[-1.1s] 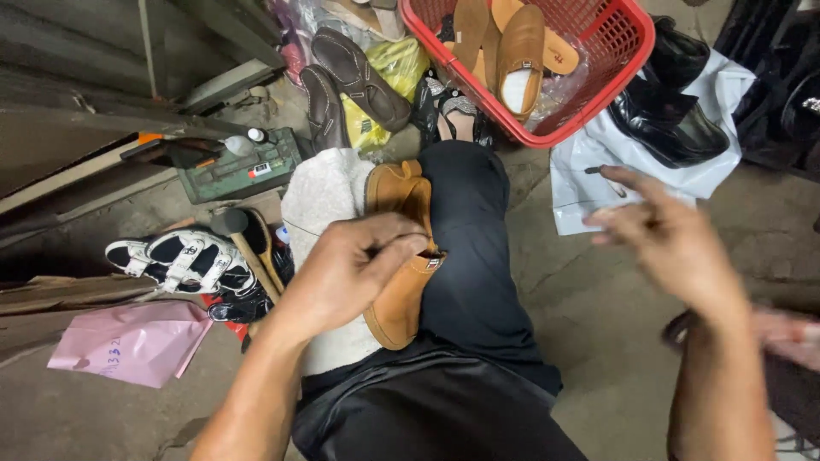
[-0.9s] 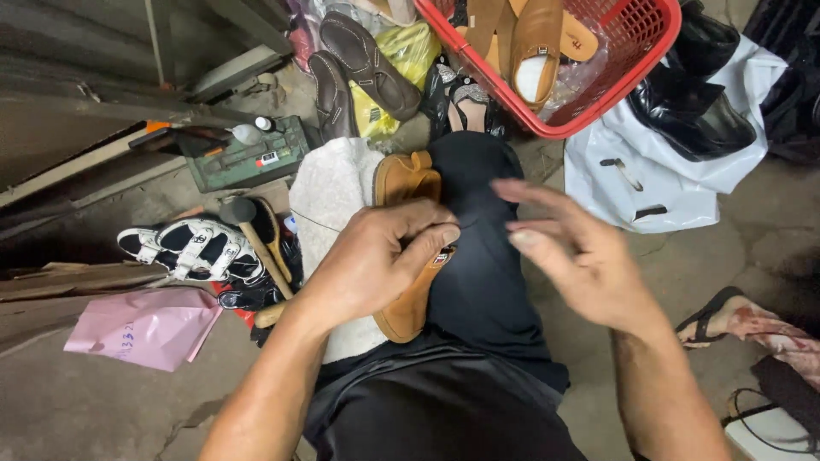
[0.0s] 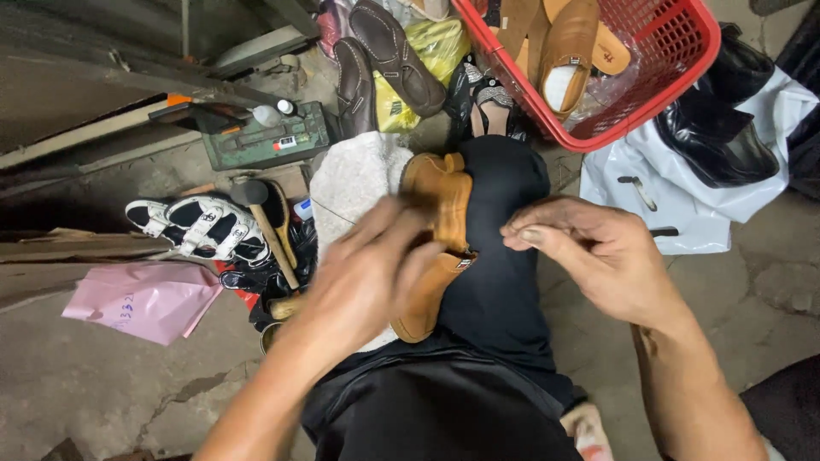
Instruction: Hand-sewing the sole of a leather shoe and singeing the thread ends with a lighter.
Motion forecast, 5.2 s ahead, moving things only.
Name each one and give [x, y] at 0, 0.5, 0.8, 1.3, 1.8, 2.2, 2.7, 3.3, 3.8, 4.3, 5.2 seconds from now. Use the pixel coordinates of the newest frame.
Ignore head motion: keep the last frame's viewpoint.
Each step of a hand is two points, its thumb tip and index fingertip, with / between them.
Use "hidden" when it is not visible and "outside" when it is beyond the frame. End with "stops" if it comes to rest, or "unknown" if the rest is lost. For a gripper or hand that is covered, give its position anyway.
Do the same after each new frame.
tan leather shoe: [433, 243] [426, 254] [427, 254] [428, 253] [428, 256] [424, 272] [425, 270] [420, 273] [413, 269] [421, 265] [421, 265]
wooden-handled sewing awl: [290, 306] [353, 291] [357, 290] [365, 292] [370, 293] [365, 297] [366, 295] [361, 299] [282, 310] [278, 307] [175, 396]
dark sewing thread: [336, 214] [360, 232] [362, 232] [364, 228] [365, 230] [360, 230] [364, 228] [367, 232] [370, 243] [368, 261] [345, 313]
left hand: [433, 247]/[431, 228] [350, 293]/[355, 306] [359, 288]/[357, 304] [374, 294]/[374, 305] [379, 296]/[380, 308] [367, 298]/[364, 319] [364, 299]/[377, 317] [371, 302]/[361, 310] [321, 322]/[272, 329] [316, 309]/[312, 316] [216, 373]/[194, 419]
right hand: [523, 236]/[509, 241] [448, 256]/[439, 265] [438, 261]/[424, 262] [441, 263]/[429, 268] [428, 274]/[418, 269] [405, 287]/[398, 287] [414, 280]/[406, 290] [436, 273]/[423, 275] [434, 265]/[440, 266] [465, 259]/[473, 240] [449, 294]/[446, 255]

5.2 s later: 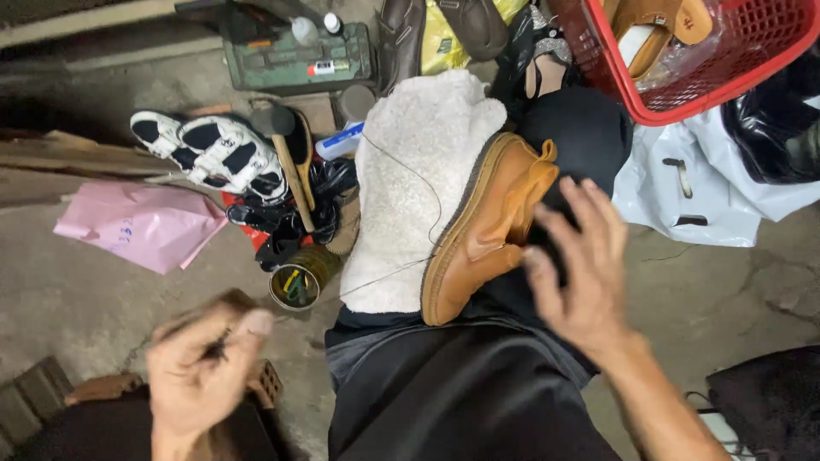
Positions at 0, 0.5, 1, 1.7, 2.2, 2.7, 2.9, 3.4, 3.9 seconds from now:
tan leather shoe: [484, 230] [484, 230] [484, 230] [484, 230] [484, 230] [484, 230] [484, 230] [505, 229] [513, 234]
wooden-handled sewing awl: [220, 336] [250, 277] [400, 275] [154, 294] [374, 299] [405, 324] [322, 304] [383, 311] [420, 300]
dark sewing thread: [404, 266] [409, 251] [426, 213] [384, 256] [414, 262] [390, 253] [390, 253] [403, 263] [403, 263]
left hand: [268, 316]/[243, 361] [277, 250]/[254, 273] [404, 245]/[423, 227] [175, 302]/[182, 309] [392, 281]/[398, 253] [416, 305]/[427, 281] [344, 273]/[358, 265] [384, 333]/[400, 294] [390, 331]/[429, 292]
right hand: [520, 259]/[519, 218] [668, 236]/[659, 269] [726, 183]/[736, 173] [552, 251]/[565, 252] [774, 195]/[756, 192] [655, 109]/[650, 135] [654, 148]/[636, 165] [483, 273]/[462, 263] [497, 275]/[473, 264]

